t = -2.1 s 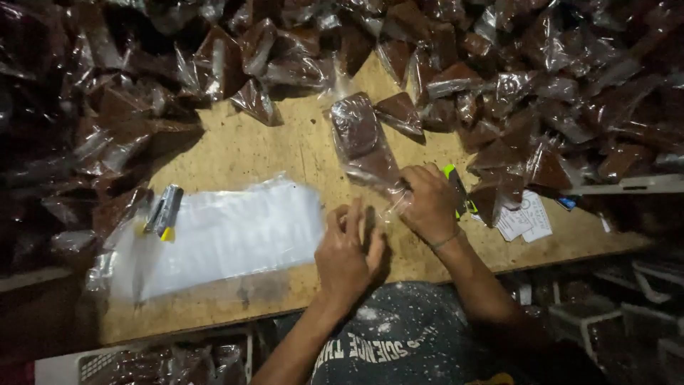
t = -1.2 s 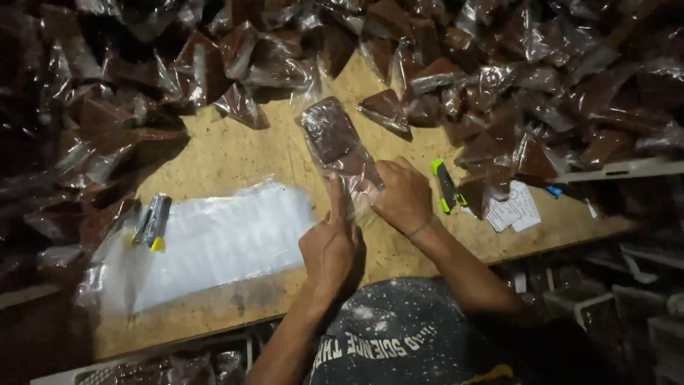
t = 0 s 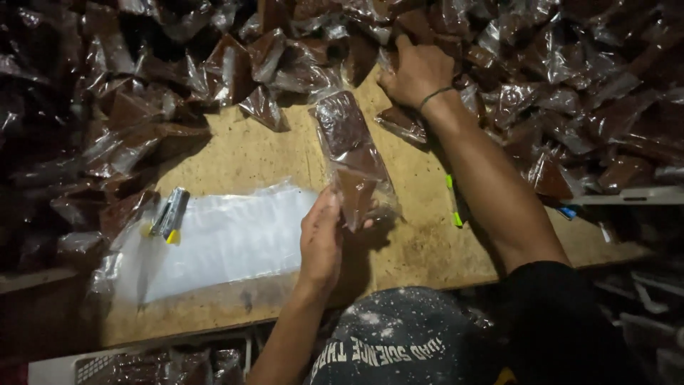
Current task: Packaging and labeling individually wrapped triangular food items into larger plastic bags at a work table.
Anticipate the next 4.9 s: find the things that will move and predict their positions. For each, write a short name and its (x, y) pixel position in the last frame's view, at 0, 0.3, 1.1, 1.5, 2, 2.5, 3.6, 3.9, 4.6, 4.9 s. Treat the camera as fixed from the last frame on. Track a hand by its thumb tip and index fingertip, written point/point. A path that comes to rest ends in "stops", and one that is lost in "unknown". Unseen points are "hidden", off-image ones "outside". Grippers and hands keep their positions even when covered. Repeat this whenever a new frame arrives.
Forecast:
clear plastic bag of brown triangles: (349, 144) (349, 144) (349, 144) (349, 144) (349, 144) (349, 144) (348, 146) (351, 159) (340, 150) (336, 151)
wrapped brown triangle: (355, 195) (347, 190) (341, 192) (367, 213) (367, 238) (393, 237) (366, 205) (364, 198) (353, 185) (350, 187)
wrapped brown triangle: (389, 64) (386, 74) (357, 179) (366, 199) (377, 222) (405, 226) (374, 197) (369, 185) (353, 167) (350, 167)
left hand: (337, 195)/(355, 181) (329, 201)/(326, 182) (338, 194)/(335, 174) (349, 211)/(356, 193) (354, 218)/(374, 199) (386, 246)/(377, 211) (385, 213)/(383, 199) (392, 252)/(394, 230) (374, 221)/(363, 206) (377, 227)/(367, 218)
right hand: (378, 74)/(402, 51) (394, 69)/(404, 57) (359, 189)/(361, 163) (372, 231)/(380, 184) (372, 257)/(389, 229) (401, 252)/(418, 226) (383, 210)/(386, 202) (377, 201)/(382, 178) (514, 232)/(530, 236) (539, 234)/(538, 234)

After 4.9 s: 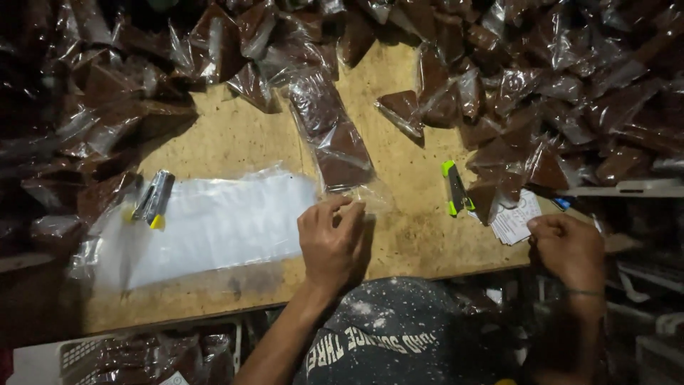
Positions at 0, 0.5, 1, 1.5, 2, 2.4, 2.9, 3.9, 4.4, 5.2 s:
clear plastic bag of brown triangles: (330, 134) (330, 134) (328, 135) (325, 137) (335, 146) (341, 165) (346, 169) (343, 163) (334, 156) (329, 145)
white printed paper label: (522, 214) (523, 211) (548, 207) (429, 224) (356, 188) (355, 190) (355, 184) (339, 158) (335, 159) (325, 146)
left hand: (372, 215)/(361, 206) (371, 213)/(362, 202) (372, 215)/(364, 203) (372, 217)/(371, 209) (384, 230)/(387, 221) (406, 251)/(400, 249) (335, 148)/(329, 124) (346, 162)/(329, 119) (385, 243)/(380, 208) (368, 222)/(371, 209)
right hand: (534, 225)/(533, 225) (516, 225)/(531, 233) (574, 219)/(575, 211) (455, 234)/(451, 215) (377, 196)/(382, 196) (352, 194)/(378, 170) (359, 183)/(374, 176) (348, 186)/(374, 178) (374, 203)/(370, 173) (358, 190)/(362, 164)

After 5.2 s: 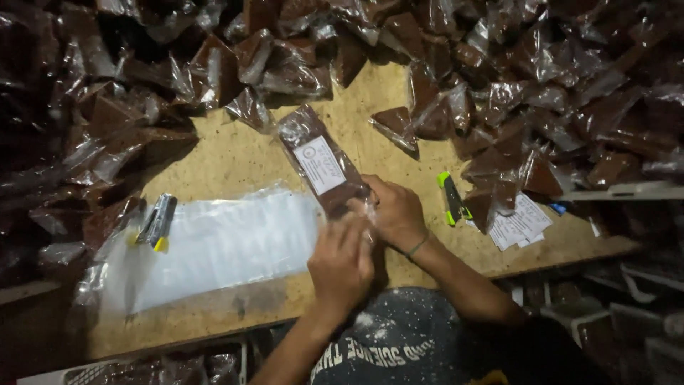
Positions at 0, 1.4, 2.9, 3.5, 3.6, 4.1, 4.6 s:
clear plastic bag of brown triangles: (324, 164) (302, 154) (317, 152) (319, 158) (319, 160) (324, 165) (334, 163)
white printed paper label: (320, 165) (303, 158) (314, 149) (316, 154) (316, 156) (318, 157) (330, 159)
wrapped brown triangle: (433, 118) (338, 196) hidden hidden hidden (358, 204) (366, 205)
wrapped brown triangle: (422, 86) (405, 85) hidden hidden hidden hidden hidden
left hand: (365, 237)/(367, 223) (323, 210)/(318, 177) (382, 209)/(377, 187) (392, 224)/(388, 203) (397, 234)/(394, 212) (397, 257)/(400, 235) (394, 250)/(398, 232)
right hand: (354, 205)/(357, 180) (394, 99)/(412, 82) (370, 223)/(373, 196) (382, 236)/(391, 206) (390, 240)/(399, 201) (370, 215)/(373, 190) (374, 213)/(381, 183)

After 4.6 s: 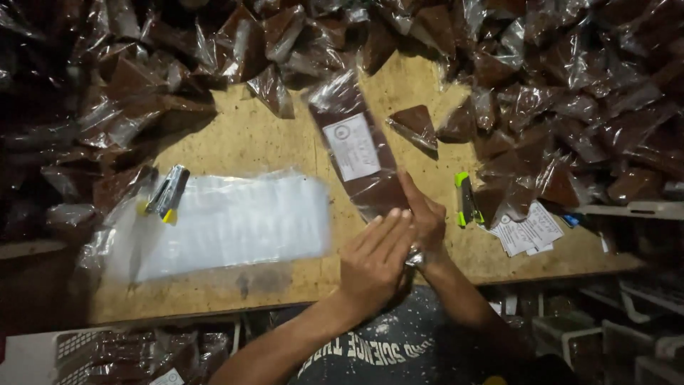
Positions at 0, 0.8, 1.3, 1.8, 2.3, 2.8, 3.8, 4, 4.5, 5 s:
clear plastic bag of brown triangles: (356, 152) (380, 181) (396, 224) (402, 233) (408, 228) (406, 235) (409, 266) (420, 252) (405, 246) (408, 242)
white printed paper label: (352, 148) hidden hidden hidden hidden hidden (373, 250) (365, 250) (362, 230) (366, 229)
left hand: (410, 245)/(416, 227) (377, 171)/(349, 84) (397, 219)/(403, 181) (386, 186)/(397, 193) (410, 224)/(415, 198) (386, 219)/(390, 215) (426, 260)/(426, 241) (425, 246)/(416, 241) (409, 212)/(412, 210) (412, 217)/(402, 196)
right hand: (388, 206)/(399, 178) (515, 190)/(514, 152) (433, 242)/(398, 205) (478, 202)/(481, 212) (442, 195)/(440, 171) (468, 216)/(475, 212) (457, 234)/(487, 240) (502, 201)/(541, 190) (424, 210)/(435, 199) (434, 220)/(426, 215)

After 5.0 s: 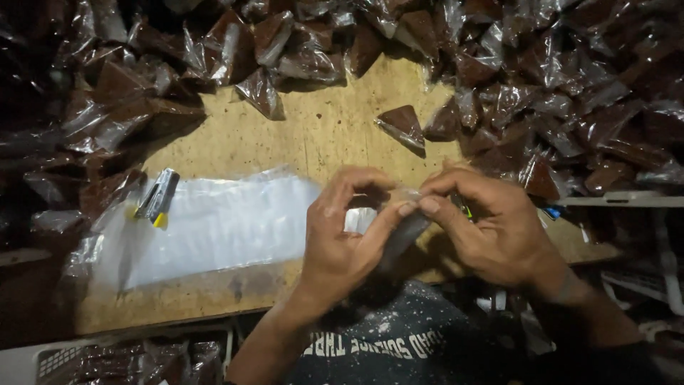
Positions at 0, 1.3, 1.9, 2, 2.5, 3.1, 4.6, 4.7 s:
clear plastic bag of brown triangles: (401, 230) (423, 219) (427, 229) (432, 232) (414, 225) (443, 277) hidden hidden
white printed paper label: (359, 220) (383, 214) (379, 218) (378, 220) (374, 224) hidden hidden hidden
green and black stapler: (462, 205) (490, 148) (480, 191) (487, 188) (440, 165) (431, 192) stops
left hand: (404, 205)/(393, 186) (418, 195)/(417, 193) (443, 204)/(435, 196) (444, 207)/(436, 198) (407, 196)/(415, 181) (415, 231)/(419, 225) (367, 229)/(360, 222) (367, 230)/(361, 223)
right hand: (424, 208)/(417, 204) (474, 145)/(471, 140) (478, 173)/(470, 181) (466, 153)/(472, 191) (421, 162)/(432, 167) (446, 238)/(431, 250) (366, 202)/(359, 171) (368, 201)/(358, 171)

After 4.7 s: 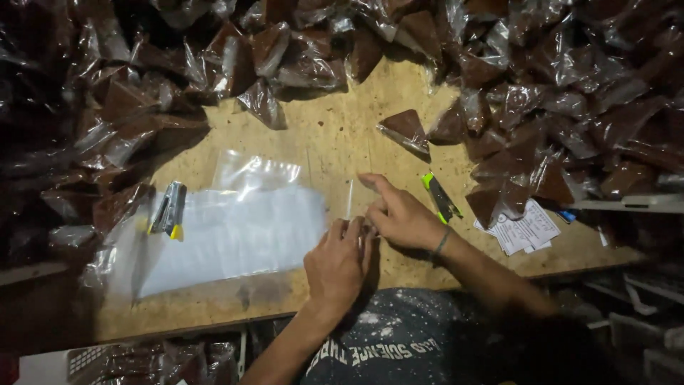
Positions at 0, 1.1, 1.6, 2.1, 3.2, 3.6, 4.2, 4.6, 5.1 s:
empty clear plastic bag: (282, 192) (262, 168) (271, 179) (281, 179) (274, 169) (272, 172) (280, 170) (278, 169) (264, 169)
wrapped brown triangle: hidden hidden (399, 51) (394, 68) (373, 191) (374, 192) (374, 192) (367, 195) (364, 183)
wrapped brown triangle: hidden hidden hidden hidden (424, 95) (378, 86) (411, 160) (375, 184) (371, 176)
left hand: (370, 238)/(363, 231) (346, 233)/(334, 220) (344, 235)/(353, 219) (363, 229)/(367, 225) (354, 226)/(360, 198) (352, 220)/(356, 201) (350, 228)/(354, 209) (362, 230)/(367, 211) (344, 244)/(350, 197)

